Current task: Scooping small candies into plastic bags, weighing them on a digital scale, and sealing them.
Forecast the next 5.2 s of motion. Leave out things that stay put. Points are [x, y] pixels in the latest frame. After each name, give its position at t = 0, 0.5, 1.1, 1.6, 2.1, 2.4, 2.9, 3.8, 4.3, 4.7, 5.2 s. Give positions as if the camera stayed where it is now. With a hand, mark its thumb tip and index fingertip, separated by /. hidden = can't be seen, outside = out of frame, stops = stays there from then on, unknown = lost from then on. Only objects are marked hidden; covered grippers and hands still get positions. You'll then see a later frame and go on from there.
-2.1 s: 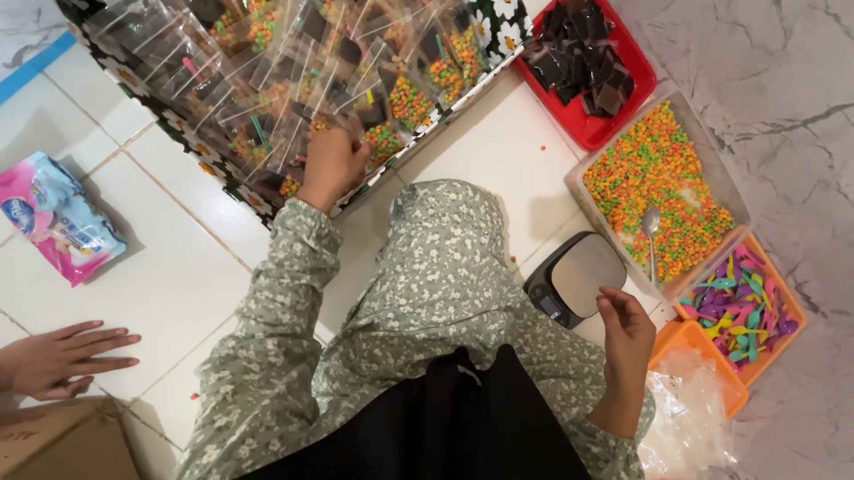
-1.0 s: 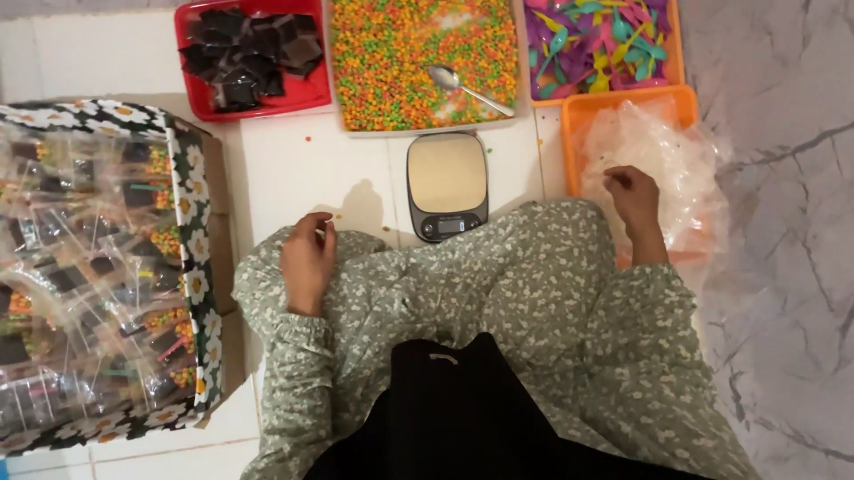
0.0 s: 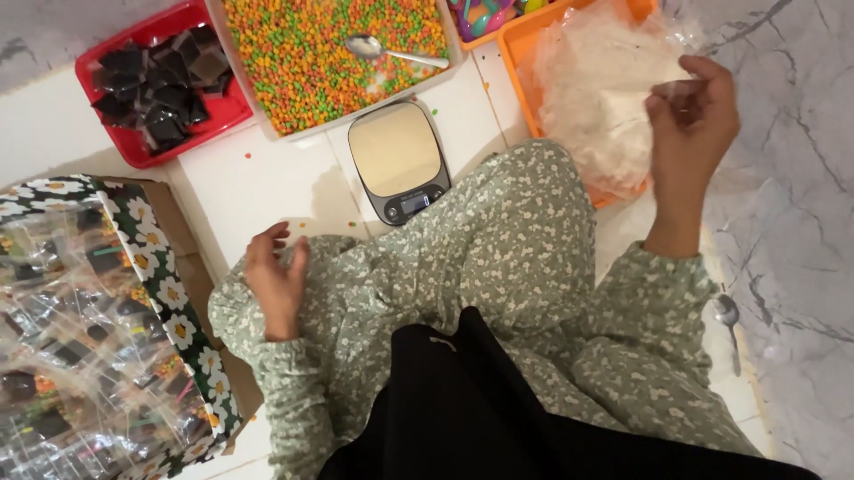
small clear zip bag: [640, 107] [483, 211] [477, 208] [450, 197] [396, 199] [391, 199] [385, 206] [387, 208] [393, 207] [388, 223] [365, 231]
yellow plastic spoon: hidden hidden hidden hidden hidden hidden hidden outside [529, 116] [456, 144] [350, 245]
left hand: [304, 242]/[287, 225] [506, 248]/[470, 149] [486, 241]/[473, 163] [465, 227]/[442, 161] [421, 224]/[384, 167] [413, 222]/[380, 165] [407, 225]/[370, 170] [415, 233]/[376, 170] [423, 229]/[375, 162] [419, 237]/[363, 170] [405, 242]/[338, 174]
right hand: [653, 107]/[684, 62] [483, 198]/[488, 153] [474, 224]/[486, 142] [481, 210]/[448, 147] outside outside outside outside [534, 110]/[532, 106] [483, 147]/[473, 148] [368, 227]/[352, 216]

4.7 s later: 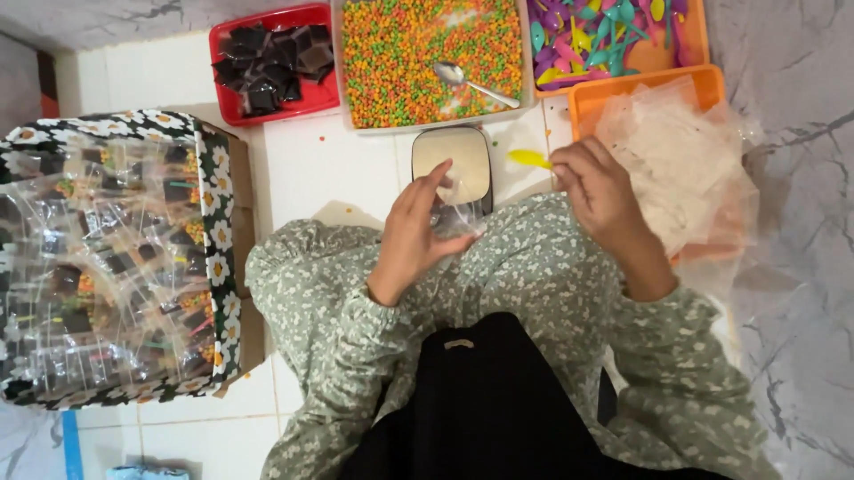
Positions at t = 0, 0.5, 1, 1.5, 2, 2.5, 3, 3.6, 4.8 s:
small clear zip bag: [456, 213] [435, 215] [436, 219] [441, 196] [426, 182] [379, 151] [381, 152] [363, 89] [329, 70]
yellow plastic spoon: [534, 160] [429, 214] [434, 205] [437, 198] [428, 199] [379, 168] [381, 166] [367, 100] [330, 77]
metal spoon: [472, 84] [472, 84] [472, 84] [472, 84] [472, 84] [485, 75] [486, 29] [439, 62] [459, 88]
left hand: [479, 234]/[449, 161] [466, 235]/[429, 158] [467, 250]/[442, 164] [466, 230]/[431, 154] [452, 208]/[413, 138] [404, 173]/[361, 121] [407, 172]/[364, 121] [394, 107]/[343, 61] [356, 87]/[305, 45]
right hand: [558, 167]/[547, 167] [450, 203]/[440, 189] [438, 197]/[395, 158] [445, 219]/[438, 141] [436, 181]/[428, 158] [510, 93]/[511, 82] [512, 51]/[494, 32] [460, 56]/[446, 54] [485, 96]/[461, 84]

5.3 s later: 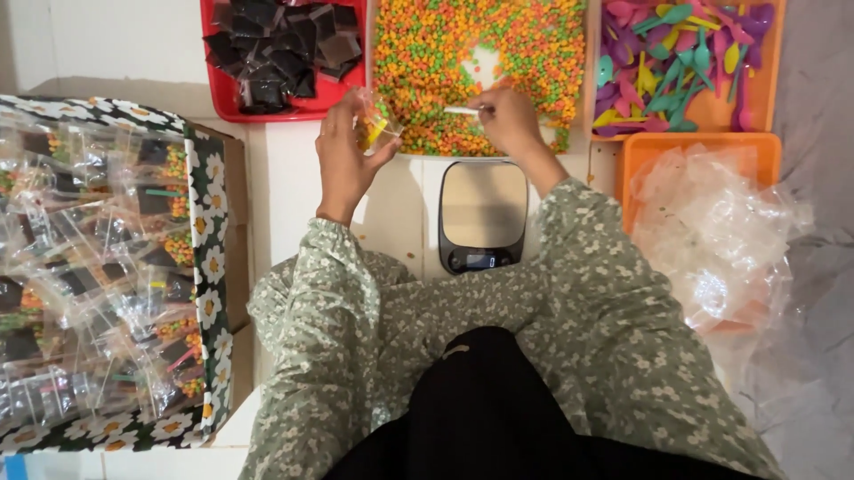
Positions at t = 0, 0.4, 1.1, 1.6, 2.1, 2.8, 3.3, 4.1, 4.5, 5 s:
small clear zip bag: [375, 121] [408, 111] [434, 95] [392, 99] [386, 113] [437, 102] [437, 91] [505, 182] [488, 205] [487, 203]
yellow plastic spoon: [375, 131] [410, 121] [429, 103] [397, 103] [415, 106] [435, 109] [434, 102] hidden hidden hidden
metal spoon: [456, 111] [475, 91] [478, 91] [526, 83] [448, 135] [482, 88] [521, 47] [494, 119] stops
left hand: [395, 144]/[359, 93] [429, 136]/[394, 83] [450, 110]/[431, 58] [418, 112]/[378, 72] [418, 136]/[370, 79] [449, 122]/[424, 69] [464, 111]/[425, 56] [508, 220]/[489, 162] [459, 204]/[468, 195] [453, 189]/[462, 184]
right hand: [486, 113]/[470, 108] [511, 87]/[496, 82] [501, 104]/[484, 84] [566, 94]/[548, 83] [473, 141]/[457, 133] [522, 81]/[503, 79] [576, 57]/[558, 44] [529, 196]/[531, 190] [516, 208]/[515, 205] [515, 194]/[520, 182]

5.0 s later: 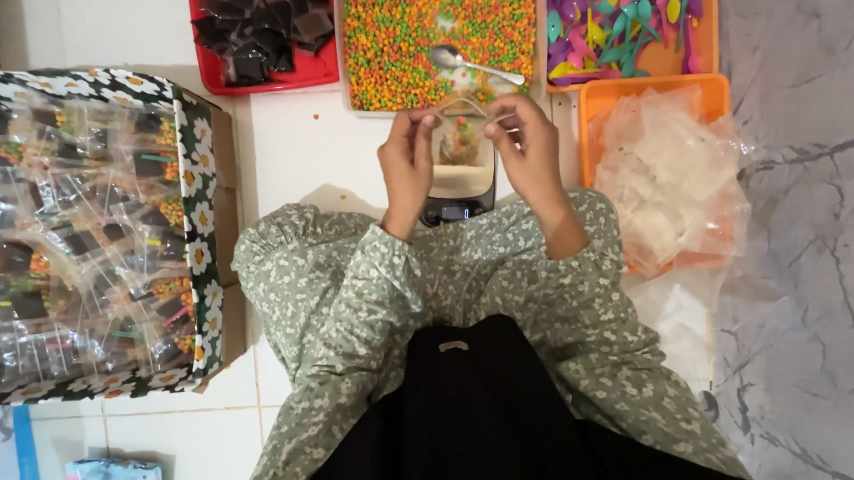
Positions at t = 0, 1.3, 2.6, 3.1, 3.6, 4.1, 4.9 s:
small clear zip bag: [462, 133] [451, 168] [404, 141] [251, 131] [252, 116] [266, 113] [357, 161]
yellow plastic spoon: hidden [455, 178] hidden hidden hidden hidden [383, 165]
dark chocolate sachet: hidden hidden hidden hidden [260, 39] [257, 31] [375, 155]
left hand: [427, 119]/[436, 114] [387, 204]/[388, 197] [433, 169]/[369, 110] [278, 134]/[208, 115] [271, 119]/[201, 102] [291, 117]/[217, 92] [389, 177]/[347, 125]
right hand: [488, 123]/[493, 110] [498, 156]/[494, 147] [405, 148]/[411, 145] [323, 67]/[311, 58] [271, 54]/[257, 28] [268, 60]/[257, 37] [387, 156]/[392, 155]

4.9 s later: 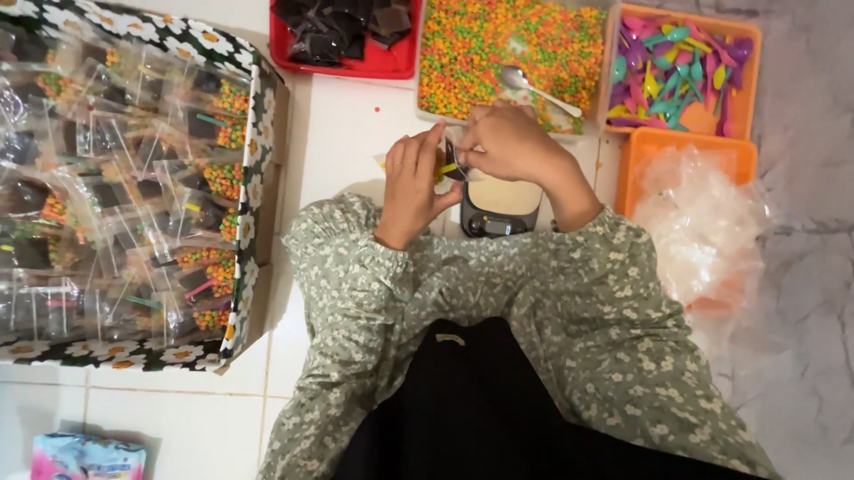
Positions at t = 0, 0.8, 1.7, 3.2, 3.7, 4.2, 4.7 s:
small clear zip bag: [434, 160] [484, 204] [468, 251] [483, 276] [465, 241] [145, 141] [212, 169]
yellow plastic spoon: [447, 168] [487, 200] [477, 253] [496, 262] [486, 237] [137, 128] [213, 154]
dark chocolate sachet: [452, 157] [491, 204] [479, 243] [492, 258] [473, 236] [132, 140] [204, 163]
left hand: [463, 181]/[442, 122] [479, 161]/[488, 162] [471, 222]/[460, 209] [467, 227]/[481, 238] [479, 261]/[462, 227] [166, 149]/[134, 148] [249, 190]/[231, 194]
right hand: [466, 161]/[467, 160] [489, 187]/[485, 184] [484, 237]/[475, 230] [499, 233]/[495, 237] [504, 209]/[498, 207] [541, 193]/[539, 185] [529, 178]/[522, 170]

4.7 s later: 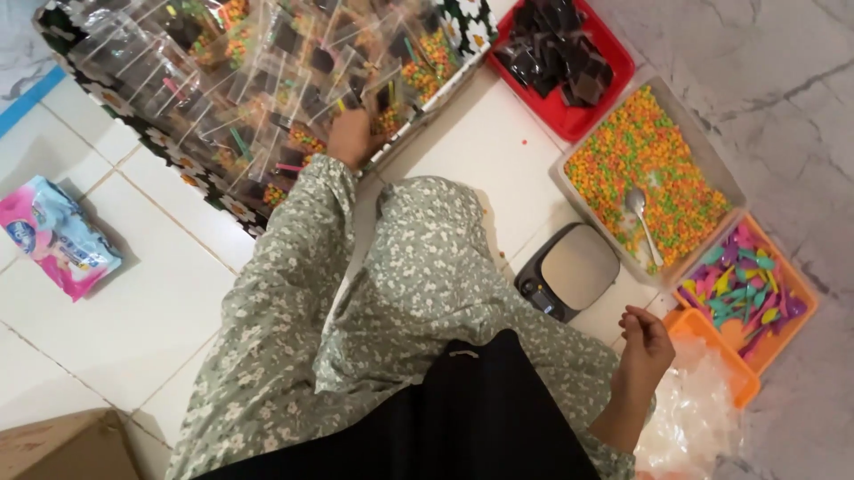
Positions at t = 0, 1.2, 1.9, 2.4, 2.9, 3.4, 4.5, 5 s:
small clear zip bag: hidden hidden hidden hidden hidden [668, 450] [664, 440] [646, 427]
left hand: [384, 140]/[366, 131] [370, 134]/[356, 151] [422, 144]/[422, 125] [509, 260]/[513, 252] [509, 241]/[509, 238] [518, 250]/[519, 243] [637, 400]/[643, 395] [622, 469]/[667, 390]
right hand: [631, 321]/[630, 310] [614, 311]/[612, 302] [629, 320]/[629, 312] [672, 395]/[676, 391] [659, 427]/[695, 454] [654, 449]/[676, 457] outside/[691, 468] [670, 446]/[675, 438]

